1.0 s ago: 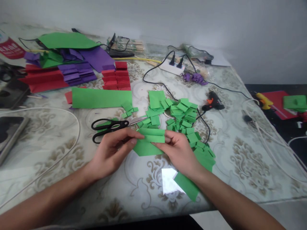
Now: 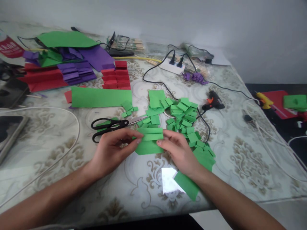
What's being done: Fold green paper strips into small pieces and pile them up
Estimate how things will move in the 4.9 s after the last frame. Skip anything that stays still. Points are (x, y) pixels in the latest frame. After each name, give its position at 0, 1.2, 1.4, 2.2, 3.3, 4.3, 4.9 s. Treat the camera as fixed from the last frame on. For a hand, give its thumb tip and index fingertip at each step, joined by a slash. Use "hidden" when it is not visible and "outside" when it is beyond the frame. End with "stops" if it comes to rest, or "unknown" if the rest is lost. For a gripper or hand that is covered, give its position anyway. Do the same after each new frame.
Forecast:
creased green paper piece: (149, 141) (150, 142) (149, 141) (150, 144) (148, 139) (148, 134) (146, 152)
left hand: (140, 140)/(142, 138) (140, 141)/(142, 139) (139, 140)/(141, 138) (141, 141)/(136, 137) (137, 135)/(133, 132) (139, 137)/(132, 126) (144, 144)/(140, 131)
right hand: (156, 140)/(161, 146) (149, 139)/(150, 141) (148, 140)/(152, 144) (148, 140)/(148, 141) (155, 132)/(170, 145) (156, 133)/(164, 118) (146, 146)/(150, 142)

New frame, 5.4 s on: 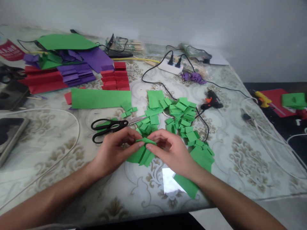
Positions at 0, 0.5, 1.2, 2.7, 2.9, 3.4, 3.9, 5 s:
creased green paper piece: (142, 151) (142, 147) (142, 143) (142, 142) (143, 142) (141, 144) (142, 149) (147, 154)
left hand: (143, 142)/(140, 140) (141, 140)/(135, 131) (141, 142)/(138, 128) (132, 143)/(141, 143) (138, 144)/(142, 141) (139, 141)/(139, 139) (140, 143)/(138, 138) (144, 145)/(143, 146)
right hand: (146, 146)/(148, 140) (151, 139)/(151, 132) (151, 136)/(153, 131) (147, 141)/(152, 139) (149, 140)/(158, 137) (148, 142)/(151, 133) (148, 143)/(151, 137) (148, 144)/(152, 138)

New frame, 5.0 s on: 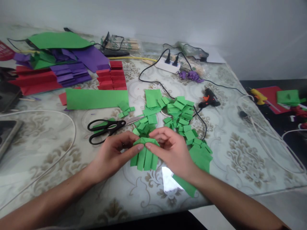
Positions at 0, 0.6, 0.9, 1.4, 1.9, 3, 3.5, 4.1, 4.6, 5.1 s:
creased green paper piece: (145, 154) (143, 158) (144, 158) (145, 156) (139, 151) (139, 157) (140, 156) (139, 148) (143, 143) (144, 143)
left hand: (142, 144)/(141, 146) (143, 148)/(144, 151) (141, 148)/(143, 151) (143, 148)/(143, 150) (139, 139)/(137, 144) (140, 143)/(140, 148) (140, 142)/(140, 145) (141, 143)/(139, 146) (139, 140)/(136, 142) (134, 137)/(132, 139)
right hand: (146, 144)/(150, 137) (143, 146)/(143, 144) (144, 146)/(144, 144) (144, 144)/(142, 142) (146, 142)/(145, 136) (141, 148)/(144, 142) (142, 147)/(144, 141) (144, 144)/(146, 142) (148, 137)/(154, 139) (145, 139)/(149, 140)

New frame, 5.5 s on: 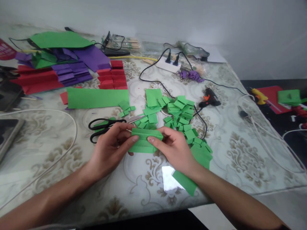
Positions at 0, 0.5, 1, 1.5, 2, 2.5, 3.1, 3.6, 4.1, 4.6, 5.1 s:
creased green paper piece: (145, 140) (144, 132) (143, 131) (142, 129) (142, 129) (142, 130) (143, 138) (143, 140) (141, 140) (143, 143) (143, 152)
left hand: (137, 138)/(134, 131) (133, 133)/(133, 131) (141, 144)/(137, 136) (138, 141)/(136, 140) (138, 138)/(131, 139) (137, 139)/(128, 131) (140, 142)/(137, 136) (131, 138)/(136, 139) (132, 141)/(138, 140) (141, 139)/(140, 140) (142, 144)/(142, 147)
right hand: (146, 137)/(149, 138) (151, 132)/(149, 131) (147, 144)/(149, 131) (147, 141)/(150, 139) (151, 136)/(158, 136) (149, 136)/(156, 126) (147, 139)/(152, 134) (154, 134)/(148, 135) (149, 143)/(149, 140) (146, 141)/(151, 132) (144, 144)/(148, 138)

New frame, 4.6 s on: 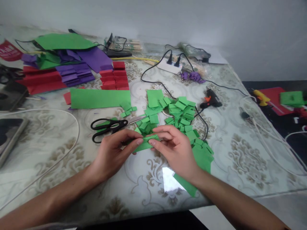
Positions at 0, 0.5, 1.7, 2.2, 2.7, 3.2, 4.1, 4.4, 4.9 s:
creased green paper piece: (144, 143) (144, 152) (141, 154) (140, 155) (140, 155) (141, 158) (140, 159) (144, 149) (147, 147)
left hand: (142, 139)/(141, 140) (143, 144)/(143, 147) stops
right hand: (148, 141)/(153, 132) (146, 144)/(149, 138) (143, 150)/(148, 141) (142, 153)/(147, 143) (144, 151)/(146, 142) (142, 150)/(145, 146) (140, 153)/(146, 147) (145, 145)/(151, 140) (148, 140)/(152, 139)

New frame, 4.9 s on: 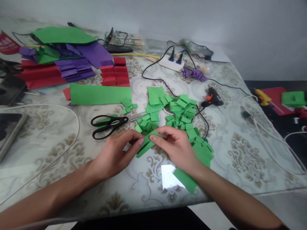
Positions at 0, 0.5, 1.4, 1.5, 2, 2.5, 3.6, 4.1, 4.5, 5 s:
creased green paper piece: (148, 144) (149, 140) (149, 140) (148, 142) (152, 134) (144, 149) (144, 151) (151, 136) (143, 144) (144, 144)
left hand: (141, 141)/(142, 143) (141, 141)/(141, 142) (139, 139)/(141, 141) (140, 140)/(142, 142) (137, 135)/(137, 140) (141, 141)/(142, 144) (141, 142)/(141, 146) (137, 137)/(137, 141) (141, 137)/(140, 141) (140, 139)/(141, 136)
right hand: (148, 137)/(153, 136) (151, 133)/(155, 133) (151, 135)/(154, 133) (148, 137)/(152, 135) (157, 127)/(161, 128) (143, 143)/(147, 140) (143, 143)/(146, 141) (154, 129)/(158, 129) (146, 138)/(150, 131) (152, 135)/(152, 133)

